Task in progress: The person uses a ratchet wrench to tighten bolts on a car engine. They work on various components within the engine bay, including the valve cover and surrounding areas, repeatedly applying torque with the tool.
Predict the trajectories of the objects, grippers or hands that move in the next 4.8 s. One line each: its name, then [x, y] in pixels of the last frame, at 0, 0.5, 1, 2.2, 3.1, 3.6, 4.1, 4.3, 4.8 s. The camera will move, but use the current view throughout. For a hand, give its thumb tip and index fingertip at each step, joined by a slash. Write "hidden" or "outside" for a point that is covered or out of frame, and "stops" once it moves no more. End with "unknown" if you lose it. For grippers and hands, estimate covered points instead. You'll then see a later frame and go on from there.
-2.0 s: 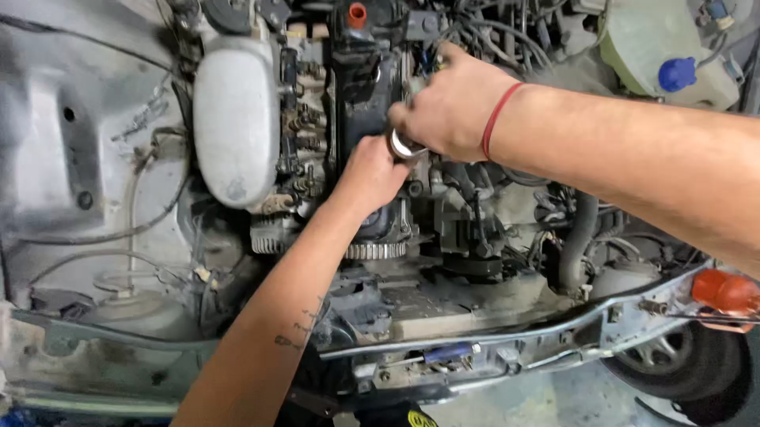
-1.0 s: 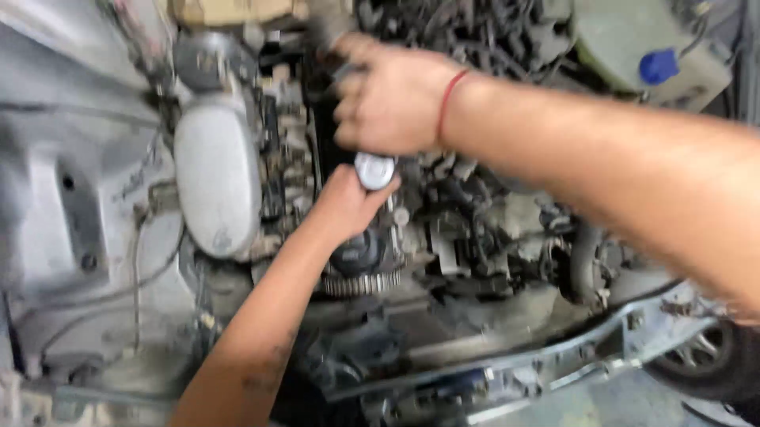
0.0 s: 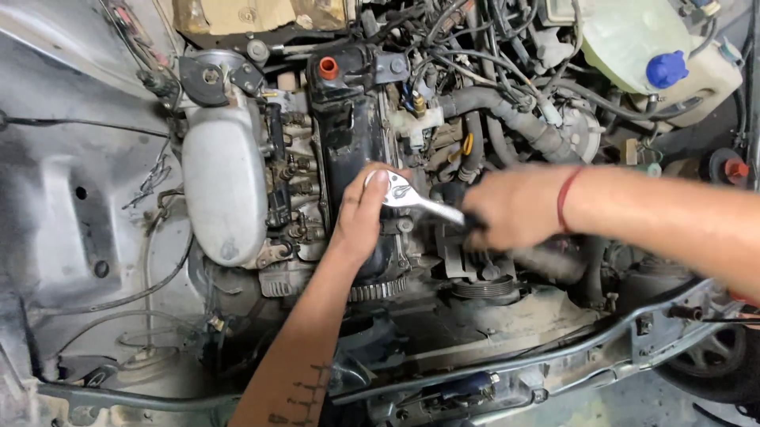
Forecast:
chrome ratchet wrench with dark grip: [465, 221] [404, 121] [330, 284] [373, 296] [338, 285] [472, 181] [423, 287] [350, 292] [468, 141]
left hand: [385, 174]/[406, 178] [375, 185]/[393, 184] [394, 187]/[409, 187] [389, 177]/[400, 183] [393, 204]/[400, 194] [377, 204]/[385, 198] [389, 199]/[397, 190] [394, 195]/[399, 186] [394, 193]/[397, 187]
right hand: [478, 256]/[493, 237] [420, 92]/[426, 89] [307, 298]/[296, 272] [360, 372]/[335, 338] [326, 333]/[313, 309] [548, 145]/[531, 136] [453, 347]/[451, 328] [335, 357]/[326, 337] [561, 72]/[542, 64]

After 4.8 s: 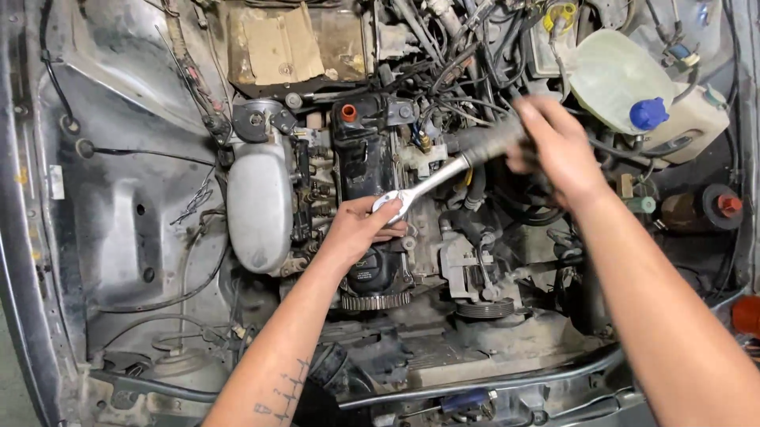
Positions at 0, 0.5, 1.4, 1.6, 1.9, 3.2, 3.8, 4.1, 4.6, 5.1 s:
chrome ratchet wrench with dark grip: [457, 165] [411, 290] [463, 193] [420, 283] [349, 287] [411, 286] [453, 260] [348, 290] [468, 179] [462, 241]
left hand: [396, 207]/[400, 204] [394, 204]/[403, 197] [384, 199]/[391, 198] [386, 204]/[394, 197] [386, 198]/[393, 198] [383, 199]/[386, 196] [388, 198]/[392, 197] [391, 205]/[400, 202] [392, 201]/[394, 201] [383, 196]/[389, 196]
right hand: [527, 110]/[515, 104] [429, 341]/[418, 310] [499, 170]/[536, 205] [436, 311]/[402, 304] [324, 342]/[314, 331] [425, 351]/[423, 354] [452, 294]/[449, 283] [322, 304]/[328, 300] [509, 181]/[520, 150] [492, 281]/[496, 253]

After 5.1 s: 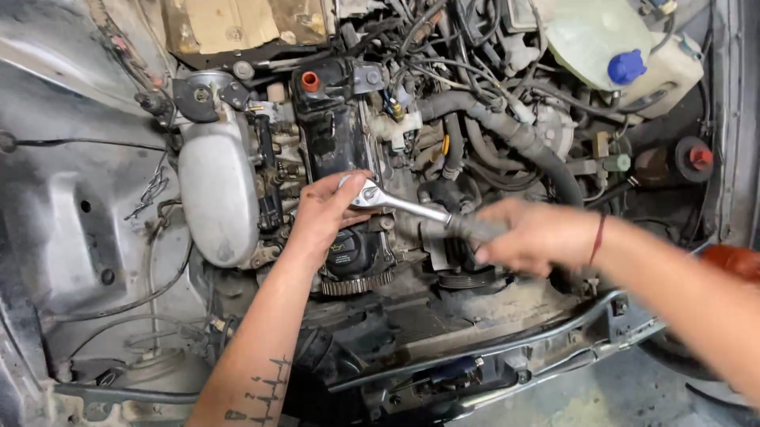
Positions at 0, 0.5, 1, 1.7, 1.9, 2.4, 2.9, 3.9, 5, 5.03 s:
chrome ratchet wrench with dark grip: [445, 219] [341, 287] [452, 184] [341, 285] [381, 300] [452, 138] [446, 121] [313, 47] [410, 181] [422, 164]
left hand: [357, 177]/[363, 176] [367, 186]/[377, 187] [365, 187]/[374, 186] [365, 186]/[369, 187] [376, 193]/[380, 190] [355, 80]/[358, 89] [371, 135]/[353, 97] [380, 126]/[368, 113] [389, 140]/[375, 114] [389, 136]/[375, 116]
right hand: [479, 261]/[480, 228] [310, 336]/[318, 330] [484, 209]/[484, 185] [313, 312]/[326, 305] [360, 337]/[364, 317] [456, 151]/[446, 126] [453, 138]/[446, 132] [324, 61]/[309, 47] [389, 215]/[415, 204] [407, 196]/[433, 187]

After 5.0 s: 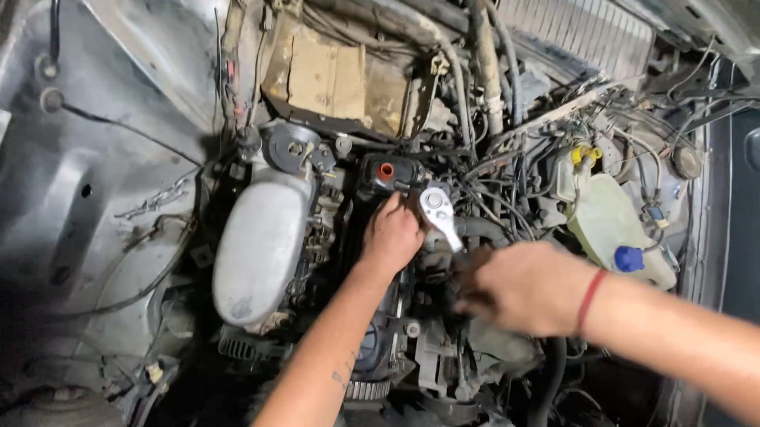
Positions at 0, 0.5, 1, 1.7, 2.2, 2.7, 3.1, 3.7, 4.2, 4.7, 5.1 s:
chrome ratchet wrench with dark grip: [467, 272] [440, 136] [463, 142] [461, 144] [482, 223] [477, 253] [483, 255] [476, 270] [471, 169] [475, 152] [436, 290]
left hand: [428, 228]/[422, 206] [436, 218]/[420, 208] [434, 217]/[418, 209] [426, 213]/[419, 197] [422, 227]/[413, 206] [421, 222]/[413, 204] [427, 219]/[416, 201] [425, 242]/[415, 229] [440, 231]/[406, 230] [429, 217]/[433, 196] [408, 225]/[417, 210]
right hand: [466, 306]/[487, 302] [464, 186]/[457, 168] [456, 168]/[455, 169] [448, 160]/[451, 156] [462, 238]/[460, 228] [473, 276]/[478, 259] [476, 258]/[478, 253] [459, 273]/[473, 263] [465, 178]/[467, 189] [489, 183]/[477, 153] [440, 307]/[440, 324]

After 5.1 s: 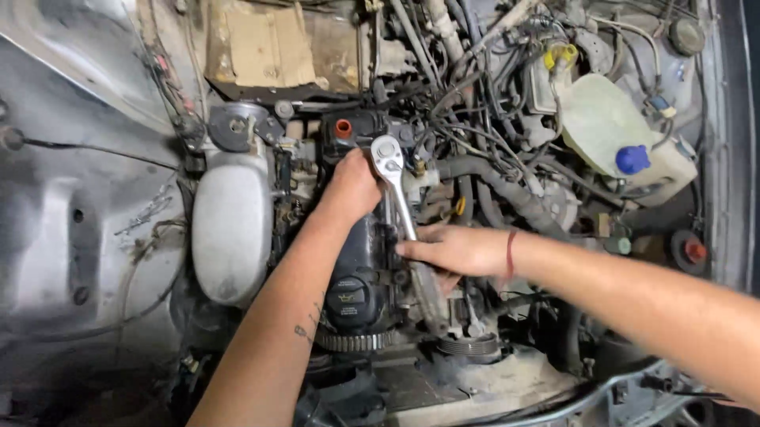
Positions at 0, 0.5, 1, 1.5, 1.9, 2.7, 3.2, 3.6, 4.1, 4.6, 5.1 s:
chrome ratchet wrench with dark grip: [411, 237] [459, 160] [453, 117] [434, 216] [452, 129] [461, 152] [467, 172] [374, 95] [357, 95] [422, 235] [478, 221]
left hand: [380, 181]/[385, 164] [392, 173]/[387, 158] [404, 170]/[384, 163] [388, 184]/[383, 162] [396, 172]/[391, 157] [392, 174]/[377, 173] [406, 183]/[380, 164] [397, 177]/[391, 164] [396, 182]/[389, 163] [388, 181]/[384, 172] [398, 189]/[392, 175]
right hand: [403, 250]/[409, 267] [472, 171]/[495, 166] [475, 117]/[480, 121] [428, 225]/[440, 214] [448, 143]/[470, 124] [489, 157]/[496, 153] [483, 212]/[486, 180] [390, 112]/[395, 109] [389, 118]/[387, 114] [383, 217]/[389, 219] [488, 257]/[476, 228]

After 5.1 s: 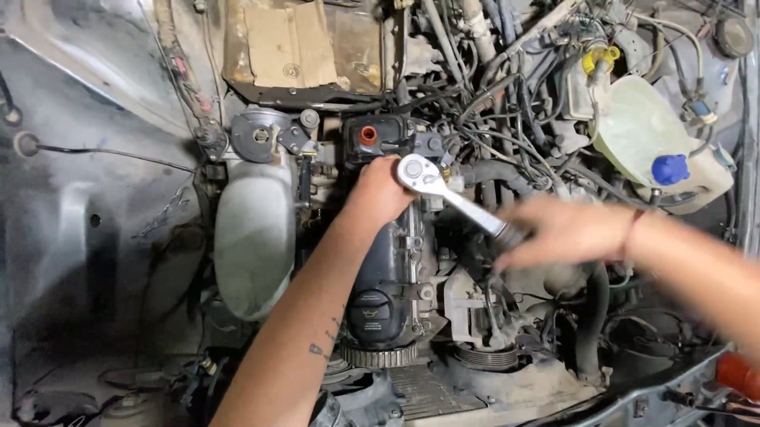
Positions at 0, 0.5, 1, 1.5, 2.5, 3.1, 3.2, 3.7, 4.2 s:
chrome ratchet wrench with dark grip: [499, 229] [506, 185] [380, 258] [503, 142] [422, 260] [493, 217] [469, 241] [434, 256] [522, 168]
left hand: [416, 192]/[411, 177] [404, 193]/[404, 170] [412, 191]/[412, 179] [413, 178]/[402, 174] [396, 189]/[391, 178] [407, 188]/[405, 169] [403, 189]/[402, 169] [408, 188]/[400, 177] [426, 129]/[412, 134]
right hand: [510, 268]/[497, 236] [532, 221]/[518, 215] [357, 291]/[366, 288] [551, 154]/[564, 133] [420, 319]/[419, 314] [508, 252]/[499, 246] [473, 279]/[466, 270] [429, 289]/[434, 283] [528, 187]/[520, 168]

